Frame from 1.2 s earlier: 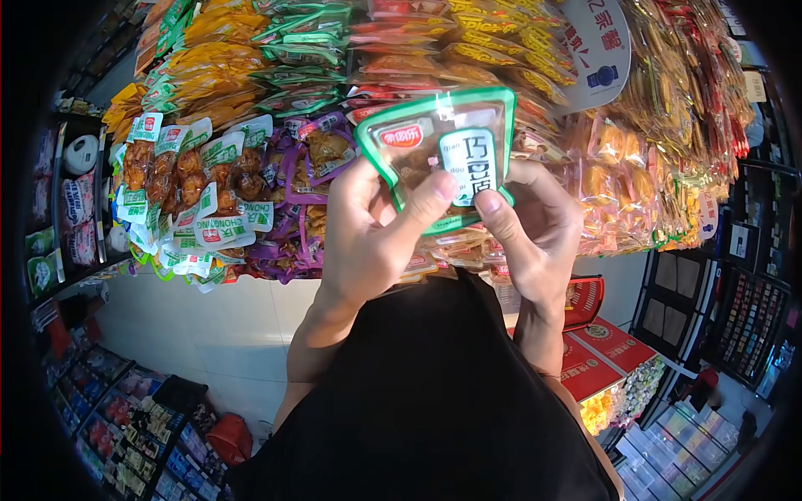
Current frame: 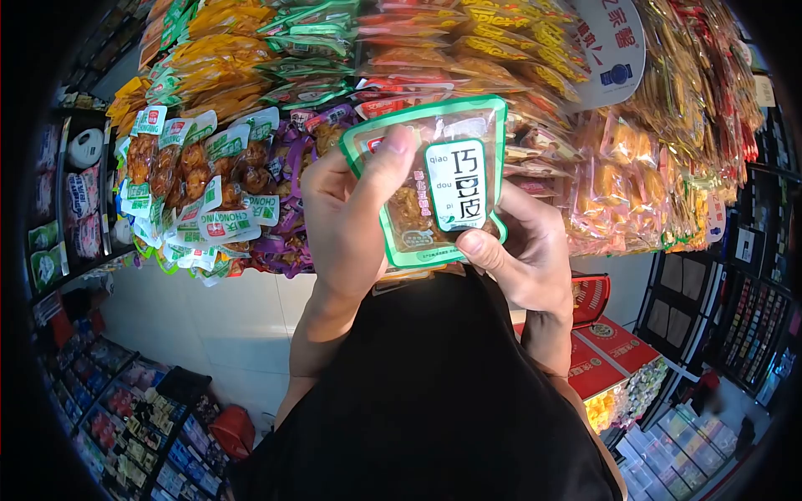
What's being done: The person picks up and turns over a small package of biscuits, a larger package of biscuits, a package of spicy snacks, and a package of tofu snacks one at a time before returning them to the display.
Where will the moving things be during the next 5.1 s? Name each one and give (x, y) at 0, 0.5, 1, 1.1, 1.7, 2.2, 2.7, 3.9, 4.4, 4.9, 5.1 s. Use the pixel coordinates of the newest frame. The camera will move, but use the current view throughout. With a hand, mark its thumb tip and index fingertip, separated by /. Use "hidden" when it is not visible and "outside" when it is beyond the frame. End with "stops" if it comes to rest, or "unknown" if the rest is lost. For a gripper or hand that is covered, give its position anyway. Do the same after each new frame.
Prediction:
green-edged tofu snack packet: (434, 179) (429, 188) (423, 174) (422, 171) (440, 170) (470, 182) (461, 183) (455, 203) (456, 203) (465, 173) (446, 159)
left hand: (394, 136)/(422, 129) (381, 130)/(417, 117) (373, 128)/(409, 116) (372, 131)/(405, 119) (410, 161)/(423, 139) (468, 214)/(464, 174) (466, 207)/(464, 171) (465, 202)/(461, 173) (460, 208)/(462, 176) (468, 209)/(464, 173) (455, 198)/(449, 164)
right hand: (462, 236)/(454, 199) (459, 230)/(449, 210) (454, 213)/(446, 206) (454, 208)/(448, 201) (477, 206)/(472, 186) (484, 190)/(483, 160) (484, 204)/(479, 169) (486, 211)/(488, 195) (487, 208)/(487, 195) (486, 212)/(486, 174) (463, 221)/(463, 190)

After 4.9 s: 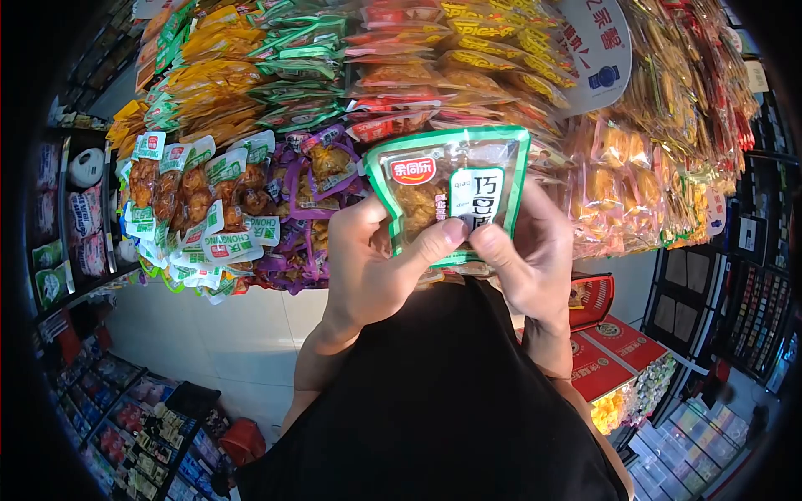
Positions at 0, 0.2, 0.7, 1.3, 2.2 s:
green-edged tofu snack packet: (451, 193) (433, 180) (440, 190) (434, 203) (443, 189)
left hand: (455, 227)/(451, 192) (442, 218)/(435, 184) (451, 234)/(450, 196) (441, 241)/(439, 211) (436, 228)/(428, 185)
right hand: (472, 230)/(472, 192) (452, 238)/(452, 207) (461, 245)/(461, 212) (458, 250)/(457, 222) (452, 234)/(446, 202)

